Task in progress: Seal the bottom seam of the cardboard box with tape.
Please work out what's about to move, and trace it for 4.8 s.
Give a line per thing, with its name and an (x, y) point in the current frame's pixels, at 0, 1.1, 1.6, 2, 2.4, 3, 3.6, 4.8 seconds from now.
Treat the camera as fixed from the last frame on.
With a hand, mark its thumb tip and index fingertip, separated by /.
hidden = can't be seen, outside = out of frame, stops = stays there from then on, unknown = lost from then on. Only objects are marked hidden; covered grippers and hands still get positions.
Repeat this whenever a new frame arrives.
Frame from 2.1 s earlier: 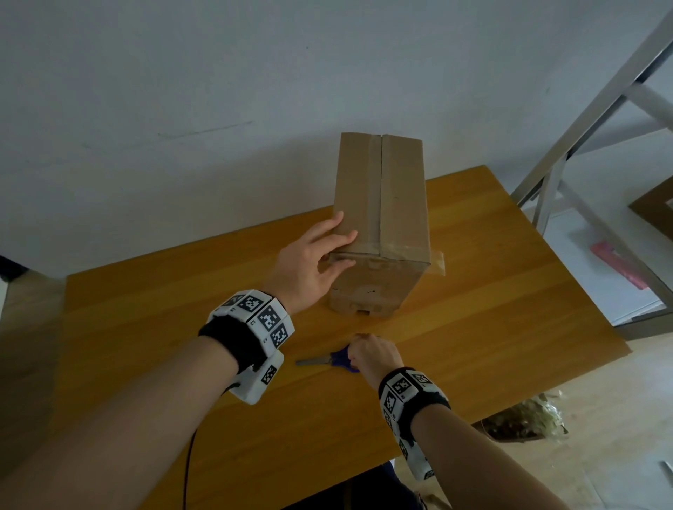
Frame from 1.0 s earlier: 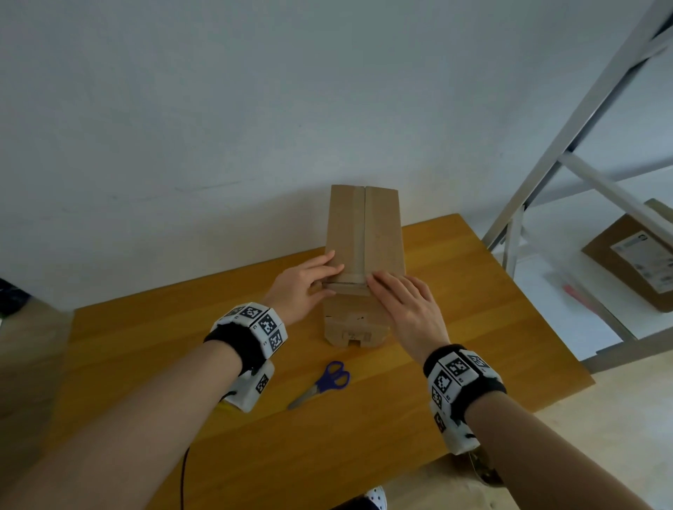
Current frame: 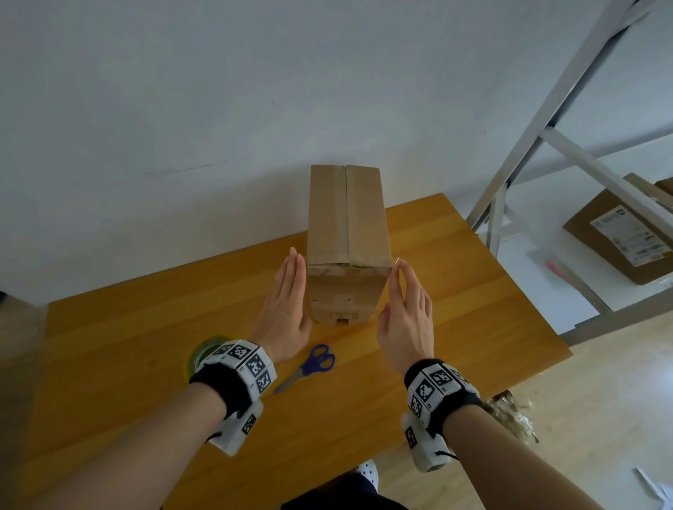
left hand: (305, 311)/(298, 256) (314, 295)/(307, 245) (305, 276)/(303, 248) (319, 260)/(324, 234) (324, 258)/(330, 233) (341, 257)/(346, 245) (326, 257)/(335, 242) (317, 265)/(318, 244)
right hand: (389, 307)/(397, 270) (387, 295)/(398, 247) (401, 287)/(402, 248) (384, 263)/(384, 243) (377, 272)/(384, 242) (355, 258)/(354, 250) (378, 260)/(374, 250) (395, 276)/(390, 248)

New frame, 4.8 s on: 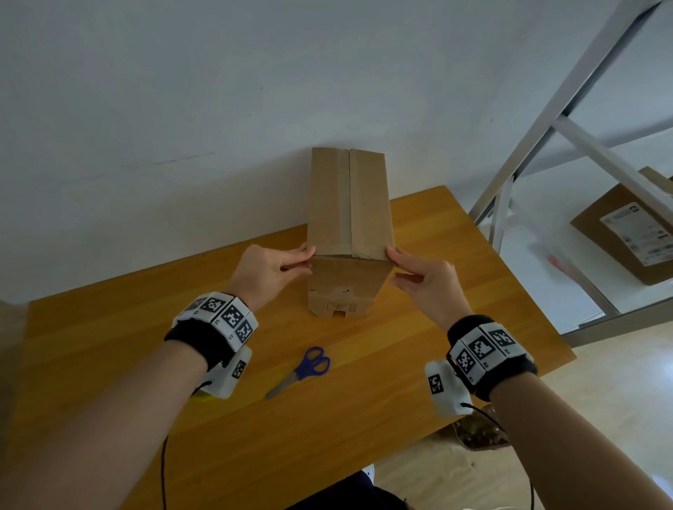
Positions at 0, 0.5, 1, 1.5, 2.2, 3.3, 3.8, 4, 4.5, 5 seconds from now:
brown cardboard box: (349, 232) (348, 232) (346, 242) (351, 237) (352, 245) (326, 255) (301, 266) (298, 270) (302, 253) (301, 256)
left hand: (310, 269)/(311, 246) (314, 277)/(308, 234) (311, 278)/(315, 262) (306, 293)/(324, 263) (304, 207)/(295, 183) (258, 190)/(251, 199) (238, 266)/(220, 245) (242, 290)/(234, 264) (263, 288)/(245, 276) (269, 294)/(256, 265)
right hand: (394, 280)/(388, 250) (380, 270)/(393, 233) (362, 255)/(397, 240) (337, 269)/(418, 230) (352, 299)/(410, 239) (390, 268)/(392, 259) (364, 249)/(371, 235) (357, 249)/(365, 234) (340, 258)/(343, 241) (334, 255)/(335, 235)

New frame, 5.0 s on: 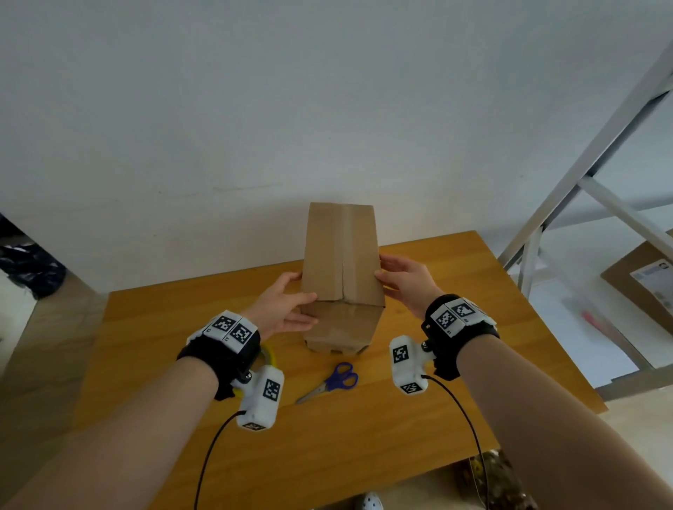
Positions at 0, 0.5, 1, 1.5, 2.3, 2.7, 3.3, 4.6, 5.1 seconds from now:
yellowish tape roll: (253, 368) (253, 368) (253, 368) (243, 369) (253, 359) (246, 348) (225, 337) (230, 313) (242, 310)
left hand: (319, 299)/(308, 276) (316, 292)/(304, 269) (263, 325)/(268, 314) (222, 399)/(238, 388) (248, 372)/(256, 356) (240, 352)/(251, 337) (229, 318)/(234, 321) (231, 300)/(238, 296) (245, 303)/(250, 296)
right hand: (375, 274)/(376, 258) (375, 260)/(378, 242) (284, 302)/(281, 287) (274, 373)/(272, 363) (275, 353)/(274, 337) (269, 328)/(265, 327) (262, 311)/(260, 316) (259, 304)/(269, 285) (266, 301)/(271, 297)

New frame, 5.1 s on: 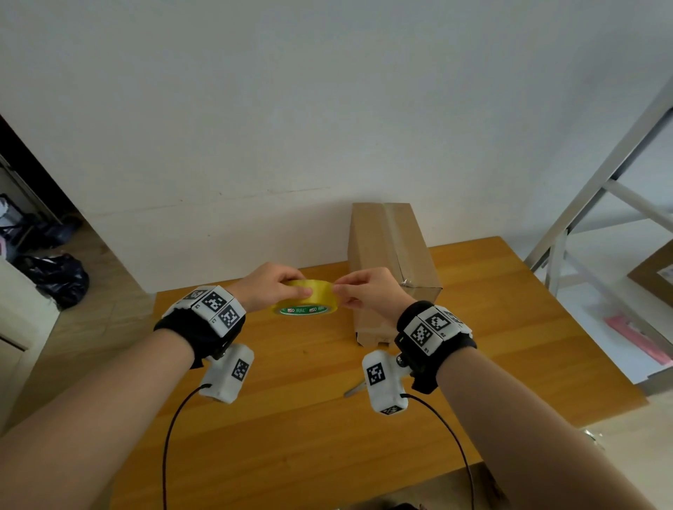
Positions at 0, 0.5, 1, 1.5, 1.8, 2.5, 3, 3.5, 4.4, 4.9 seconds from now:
yellowish tape roll: (305, 298) (296, 297) (305, 297) (319, 293) (329, 294) (334, 294) (335, 296) (334, 291) (333, 294) (312, 292)
left hand: (311, 290)/(312, 285) (313, 279)/(294, 291) (330, 276)/(296, 288) (352, 271)/(317, 285) (362, 268)/(333, 285) (367, 270)/(342, 288) (369, 275)/(337, 290) (368, 273)/(338, 284) (347, 272)/(336, 289) (341, 283)/(328, 288)
right hand: (331, 288)/(332, 285) (340, 269)/(343, 269) (397, 262)/(399, 265) (440, 266)/(442, 269) (445, 273)/(446, 275) (437, 274)/(445, 281) (434, 276)/(445, 283) (418, 264)/(431, 238) (369, 305)/(365, 262) (378, 303)/(364, 268)

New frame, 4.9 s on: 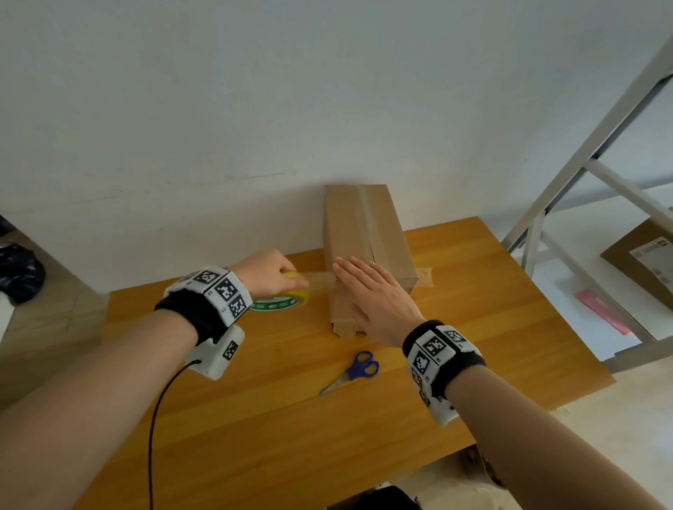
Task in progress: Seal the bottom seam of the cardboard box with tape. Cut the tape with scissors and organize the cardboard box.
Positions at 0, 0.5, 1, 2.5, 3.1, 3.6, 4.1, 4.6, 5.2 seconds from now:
blue-handled scissors: (353, 372) (353, 372) (348, 375) (318, 336) (316, 326) (324, 320) (329, 325) (340, 327) (337, 331)
yellowish tape roll: (279, 292) (281, 299) (273, 300) (271, 299) (272, 301) (277, 301) (276, 298) (259, 292) (271, 321)
left hand: (311, 282)/(297, 286) (312, 284)/(314, 276) (302, 286)/(306, 275) (301, 288)/(299, 280) (304, 288)/(301, 281) (307, 289)/(304, 282) (308, 289)/(305, 279) (279, 295)/(280, 286) (283, 318)/(281, 311)
right hand: (351, 301)/(335, 264) (355, 317)/(358, 321) (369, 364)/(354, 353) (316, 349)/(311, 356) (310, 338)/(311, 352) (323, 324)/(318, 346) (329, 334)/(332, 351) (337, 340)/(341, 355) (335, 346)/(337, 356)

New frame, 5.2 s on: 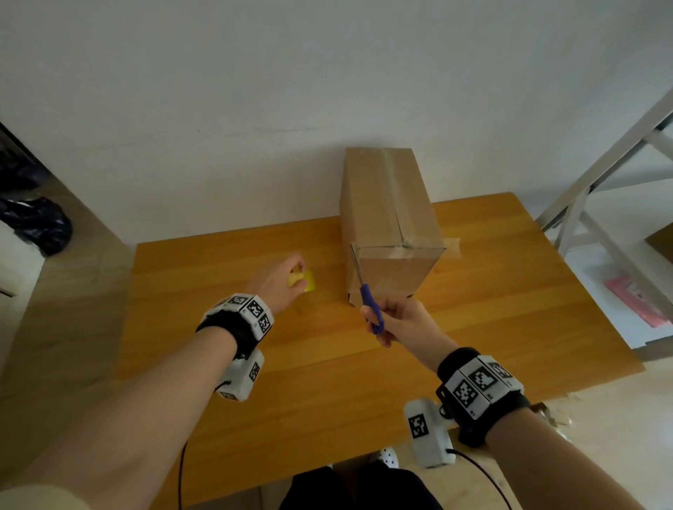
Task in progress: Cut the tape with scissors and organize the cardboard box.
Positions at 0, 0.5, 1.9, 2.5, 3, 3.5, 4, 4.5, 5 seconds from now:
brown cardboard box: (388, 226) (388, 226) (388, 226) (411, 229) (413, 235) (415, 234) (430, 232) (430, 232) (428, 237)
blue-handled scissors: (366, 293) (365, 292) (361, 285) (362, 283) (369, 319) (379, 334) stops
yellowish tape roll: (294, 282) (306, 320) (306, 329) stops
left hand: (307, 279)/(306, 272) (326, 322)/(328, 314) (315, 241)/(368, 221) (325, 241)/(380, 226) (351, 271)/(385, 229) (374, 260)/(389, 231) (393, 262)/(404, 232) (389, 258)/(403, 228) (375, 263)/(393, 227)
right hand: (362, 308)/(363, 318) (361, 310)/(366, 319) (353, 303)/(359, 314) (353, 298)/(366, 310) (369, 338)/(382, 344) (391, 347)/(398, 337) (388, 348)/(391, 342) (390, 343)/(388, 335) (402, 327)/(392, 323)

